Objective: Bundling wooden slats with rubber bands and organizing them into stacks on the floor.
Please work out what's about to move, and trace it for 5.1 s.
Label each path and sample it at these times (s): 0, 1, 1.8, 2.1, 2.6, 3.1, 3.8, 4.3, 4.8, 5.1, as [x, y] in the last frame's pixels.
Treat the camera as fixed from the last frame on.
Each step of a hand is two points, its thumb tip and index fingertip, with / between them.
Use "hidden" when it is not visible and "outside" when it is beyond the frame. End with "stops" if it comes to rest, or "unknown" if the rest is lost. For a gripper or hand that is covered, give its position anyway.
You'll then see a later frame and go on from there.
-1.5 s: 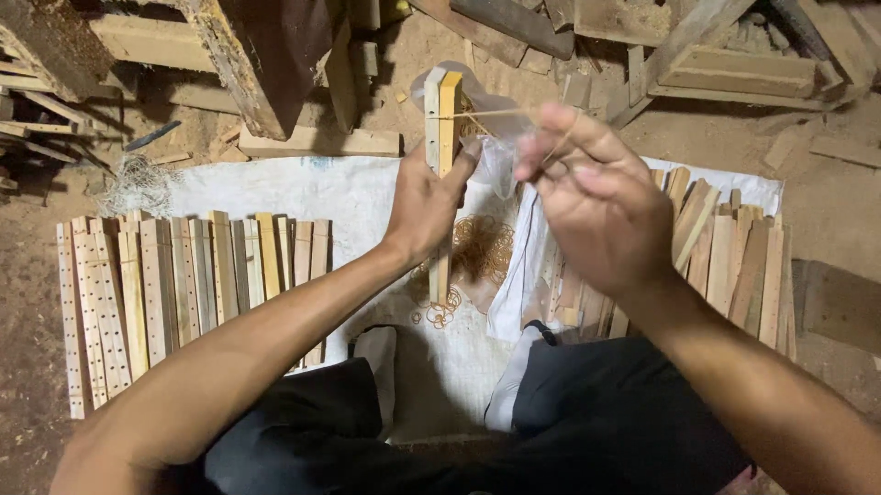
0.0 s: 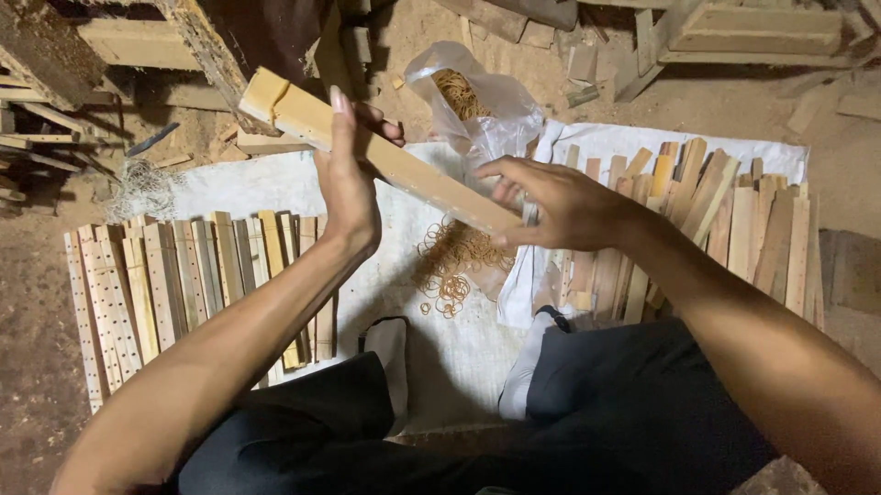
pair of yellow and pale drilled wooden slats: [385, 158] [482, 204] [460, 200] [454, 199] [452, 185] [455, 178] [454, 202] [471, 192] [495, 202] [438, 187]
tan rubber band: hidden hidden hidden hidden [485, 191] [500, 172] [507, 184] [511, 181] [493, 200] [486, 169]
left hand: [336, 101]/[378, 116] [496, 229]/[482, 198] [472, 225]/[465, 179] [468, 225]/[473, 208] [475, 202]/[458, 165] [487, 184]/[482, 185] [490, 202]/[479, 219] [497, 197]/[490, 204] [513, 222]/[504, 219] [479, 158]/[474, 181]
right hand: [498, 240]/[483, 177] [484, 208]/[479, 174] [464, 239]/[473, 229] [469, 244]/[480, 230] [482, 203]/[477, 199] [515, 188]/[516, 182] [534, 177]/[526, 175] [540, 154]/[517, 119] [501, 215]/[498, 149] [553, 196]/[568, 227]

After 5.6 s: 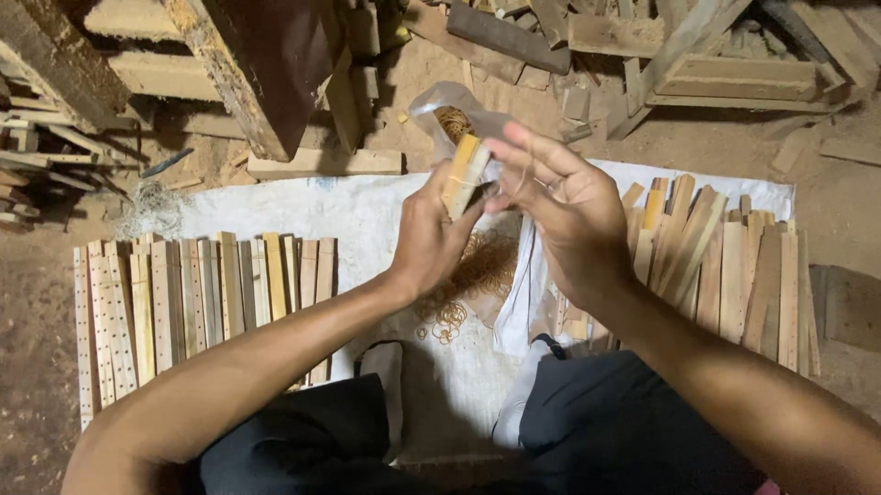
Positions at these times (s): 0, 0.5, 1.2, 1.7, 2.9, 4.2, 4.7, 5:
pair of yellow and pale drilled wooden slats: [461, 190] [482, 206] [536, 191] [481, 210] [312, 323] [316, 300] stops
pale drilled wooden slat: hidden hidden hidden hidden hidden [541, 247] [534, 248] [547, 226]
left hand: [485, 199]/[479, 167] [497, 225]/[483, 210] [491, 249]/[491, 231] [379, 350]/[384, 324] [271, 402]/[270, 403] [537, 285]/[537, 278] [528, 265]/[527, 255] [563, 241]/[553, 227]
right hand: [509, 187]/[509, 127] [481, 212]/[478, 166] [567, 129]/[576, 81] [447, 154]/[451, 121] [281, 311]/[290, 288] [559, 270]/[566, 262] [580, 290]/[585, 289] [576, 286]/[586, 285]

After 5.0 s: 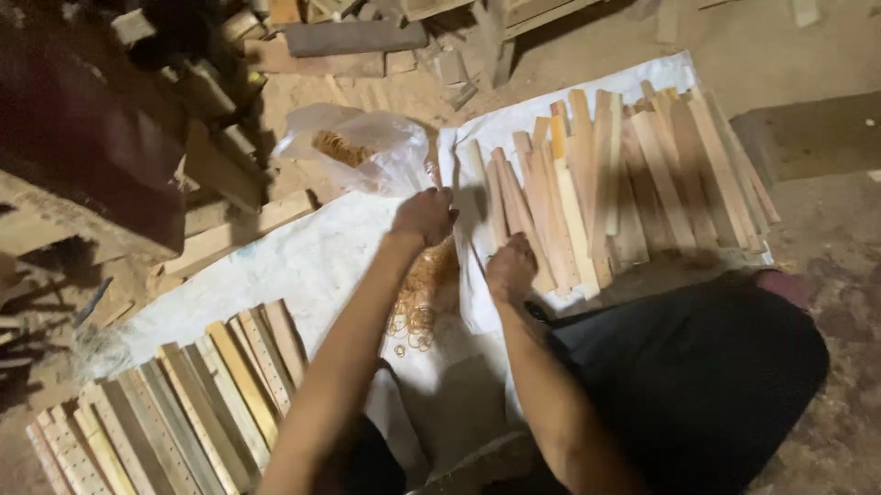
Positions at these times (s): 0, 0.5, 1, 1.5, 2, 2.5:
pale drilled wooden slat: [436, 206] [452, 219] [440, 239] [386, 225] [351, 236] [320, 288]
reddish drilled wooden slat: [513, 206] [514, 204] [513, 206] [401, 220] [376, 226] [358, 260]
left hand: [457, 215]/[445, 202] [466, 232]/[466, 238] [454, 247]/[457, 249] [409, 252]/[414, 244] [380, 269]/[384, 255] [306, 255]/[306, 235]
right hand: [505, 246]/[515, 240] [511, 245]/[514, 230] [501, 255]/[518, 243] [433, 295]/[430, 277] [408, 315]/[410, 287] [381, 339]/[386, 308]

